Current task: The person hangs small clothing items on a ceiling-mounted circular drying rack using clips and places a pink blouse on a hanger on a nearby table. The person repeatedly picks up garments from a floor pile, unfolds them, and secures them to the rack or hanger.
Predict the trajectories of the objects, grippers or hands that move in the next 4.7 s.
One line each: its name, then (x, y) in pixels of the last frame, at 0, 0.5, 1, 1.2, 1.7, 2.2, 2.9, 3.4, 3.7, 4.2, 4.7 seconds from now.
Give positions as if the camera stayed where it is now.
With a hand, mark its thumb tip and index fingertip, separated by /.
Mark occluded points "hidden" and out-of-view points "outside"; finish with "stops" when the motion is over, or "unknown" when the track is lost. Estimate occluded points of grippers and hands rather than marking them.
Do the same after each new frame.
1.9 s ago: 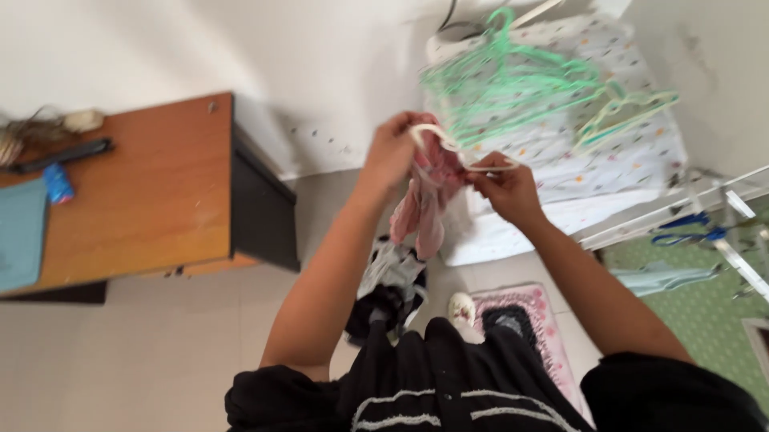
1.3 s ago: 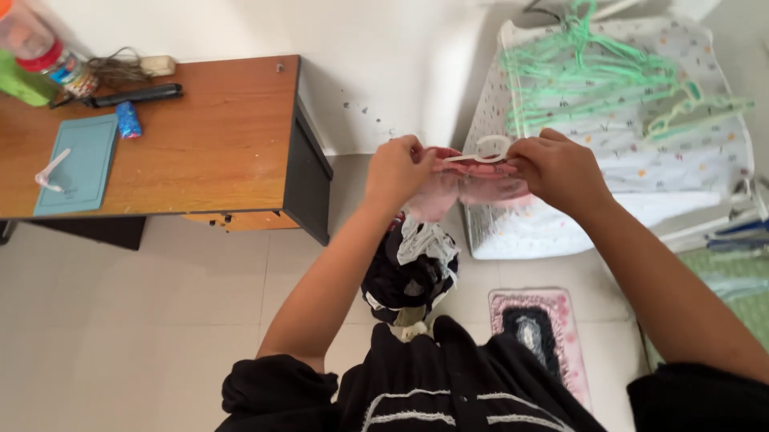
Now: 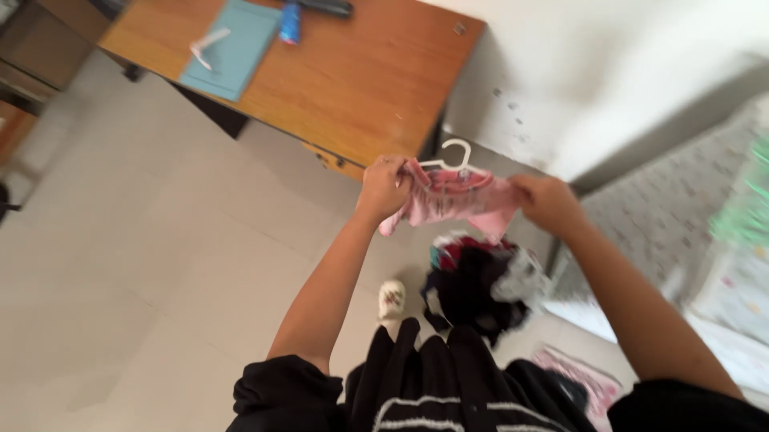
pink blouse: (454, 200) (344, 169) (356, 171) (347, 165) (341, 137) stops
small white hanger: (452, 162) (343, 117) (364, 116) (362, 98) stops
light grey underwear: (519, 276) (519, 276) (519, 276) (519, 276) (519, 276) (492, 275) (547, 261) (615, 295) (685, 335) outside outside
left hand: (407, 175)/(408, 163) (314, 138)/(307, 130) (343, 186)/(342, 166) (348, 169)/(344, 148) (427, 179)/(431, 168) (464, 265)/(469, 260) (464, 287)/(475, 276) (614, 282)/(636, 267) (669, 276)/(678, 264) outside outside
right hand: (520, 193)/(511, 179) (399, 166)/(397, 157) (410, 161)/(411, 156) (408, 159)/(420, 141) (503, 190)/(508, 178) (484, 299)/(487, 278) (572, 274)/(572, 260) (684, 324)/(681, 307) outside outside outside

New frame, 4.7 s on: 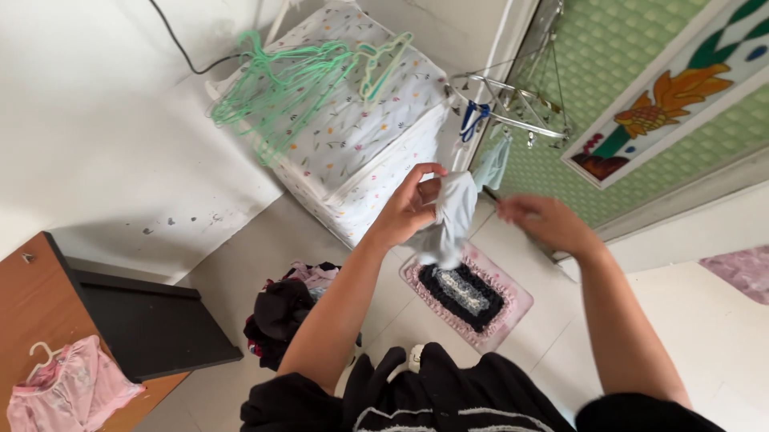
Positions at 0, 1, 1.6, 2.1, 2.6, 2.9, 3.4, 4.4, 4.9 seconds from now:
light grey underwear: (451, 216) (518, 169) (489, 191) (487, 199) (489, 204) (488, 206) (474, 219) (479, 224) (487, 227)
left hand: (444, 210)/(442, 169) (439, 207)/(428, 210) (393, 169)/(386, 174) (404, 162)/(400, 166) (425, 164)/(425, 169) (421, 161)/(429, 168) (439, 174)/(441, 169) (455, 204)/(466, 223) (417, 220)/(419, 215)
right hand: (513, 215)/(505, 210) (616, 136)/(616, 133) (617, 184)/(612, 187) (594, 204)/(590, 206) (581, 213)/(581, 213) (585, 216)/(578, 215) (510, 243)/(520, 232) (544, 204)/(527, 214) (558, 238)/(555, 232)

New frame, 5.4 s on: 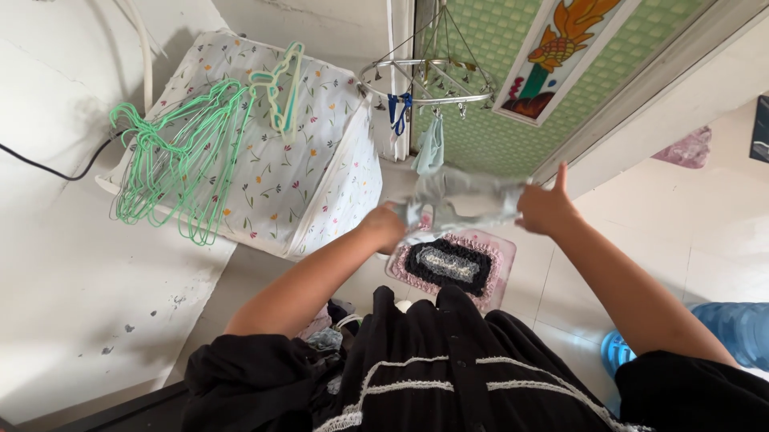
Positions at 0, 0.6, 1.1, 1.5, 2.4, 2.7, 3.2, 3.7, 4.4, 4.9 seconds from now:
light grey underwear: (463, 202) (485, 197) (474, 196) (473, 208) (489, 158) (444, 199) (465, 210) (477, 197) (488, 189) (507, 148)
left hand: (406, 238)/(402, 228) (413, 223)/(415, 228) (434, 173)/(419, 191) (412, 142)/(442, 173) (418, 172)/(412, 190) (410, 140)/(412, 157) (379, 177)/(370, 164) (396, 198)/(410, 168) (423, 172)/(410, 162) (497, 157)/(494, 151)
right hand: (518, 218)/(524, 206) (537, 206)/(543, 191) (536, 195)/(538, 196) (524, 184)/(508, 173) (601, 115)/(596, 95) (470, 219)/(490, 158) (539, 197)/(534, 192) (549, 195)/(550, 185) (550, 184)/(547, 169) (512, 164)/(505, 147)

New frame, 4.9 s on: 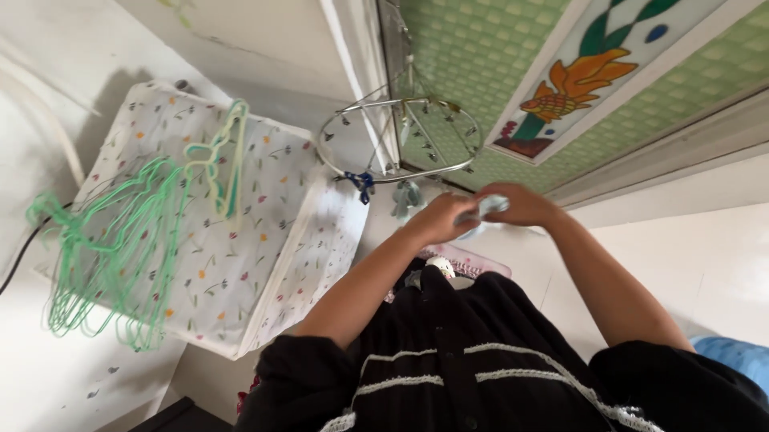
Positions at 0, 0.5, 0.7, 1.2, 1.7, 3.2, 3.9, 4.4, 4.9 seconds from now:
light grey underwear: (485, 214) (472, 189) (460, 187) (451, 180) (458, 177) hidden (409, 177) stops
pale green underwear: (407, 197) (407, 197) (407, 197) (407, 197) (407, 197) (424, 206) (395, 184) (394, 175) (412, 185)
left hand: (474, 225)/(471, 216) (444, 199)/(444, 202) (440, 201)/(442, 200) (442, 196)/(444, 197) (442, 196)/(444, 198) (422, 209)/(422, 211) (392, 165)/(395, 159) (390, 175)/(371, 167) (374, 168)/(387, 167)
right hand: (494, 218)/(486, 196) (465, 185)/(462, 175) (445, 182)/(448, 171) (442, 189)/(449, 177) (442, 180)/(447, 173) (418, 189)/(421, 185) (411, 209)/(414, 183) (404, 160)/(397, 158) (430, 165)/(424, 166)

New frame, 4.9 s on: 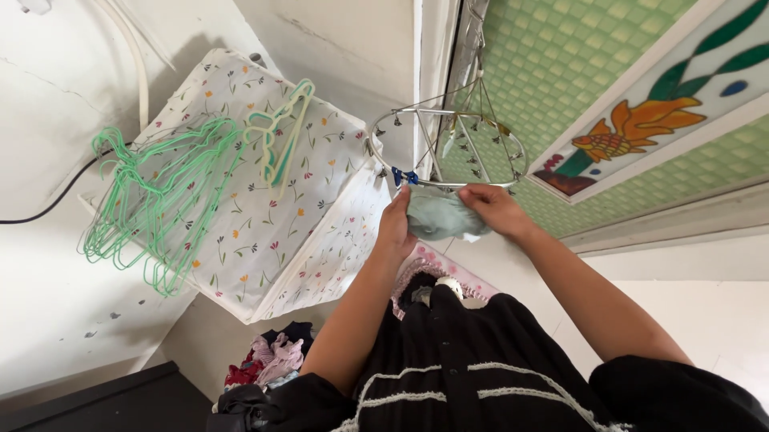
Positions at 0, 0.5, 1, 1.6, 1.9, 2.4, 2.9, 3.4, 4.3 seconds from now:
pale green underwear: (440, 215) (443, 222) (466, 243) (456, 187) (462, 227) (455, 215) (463, 204) (456, 222) hidden
left hand: (405, 189)/(417, 191) (438, 218)/(424, 190) (420, 199)/(422, 194) (405, 201)/(411, 194) (433, 219)/(416, 217) (425, 214)/(429, 201) (421, 237)/(423, 219) (412, 225)/(416, 219) (428, 231)/(429, 230)
right hand: (461, 200)/(455, 200) (461, 206)/(460, 203) (476, 215)/(468, 218) (500, 203)/(488, 190) (502, 209)/(505, 210) (498, 211)/(476, 193) (501, 200)/(485, 185) (500, 220)/(501, 220) (443, 211)/(456, 192)

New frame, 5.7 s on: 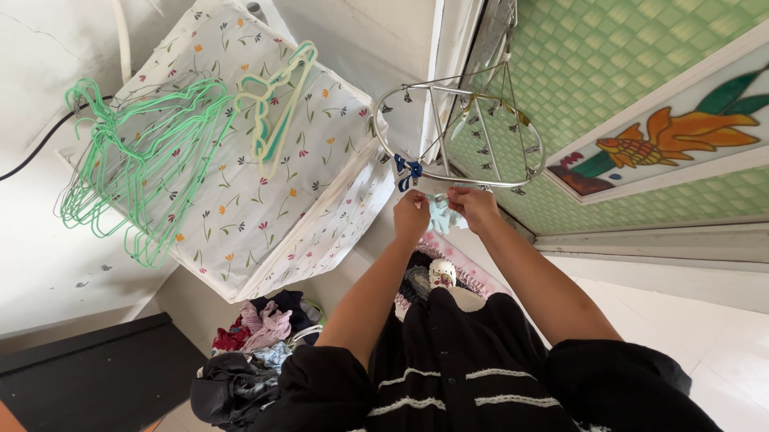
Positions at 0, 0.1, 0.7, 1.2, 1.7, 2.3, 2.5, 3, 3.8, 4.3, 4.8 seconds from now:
pale green underwear: (442, 215) (441, 214) (441, 216) (468, 263) stops
dark padded bra: (226, 382) (226, 382) (226, 382) (226, 382) (226, 382) (226, 382) outside outside (239, 425) (216, 396) (270, 335)
left hand: (424, 201)/(424, 198) (423, 201)/(424, 198) (434, 200)/(435, 196) (420, 216)/(413, 208) (389, 289)/(387, 281) (289, 409)/(284, 404) outside outside outside/(284, 413) (228, 400)/(179, 381) (259, 317)/(256, 295)
right hand: (446, 193)/(451, 188) (447, 192)/(452, 187) (444, 195)/(449, 189) (445, 239)/(453, 227) (408, 279)/(401, 266) (297, 371)/(292, 365) (290, 399)/(285, 387) (277, 418)/(272, 398) (291, 372)/(277, 371) (313, 319)/(284, 325) (338, 278)/(332, 255)

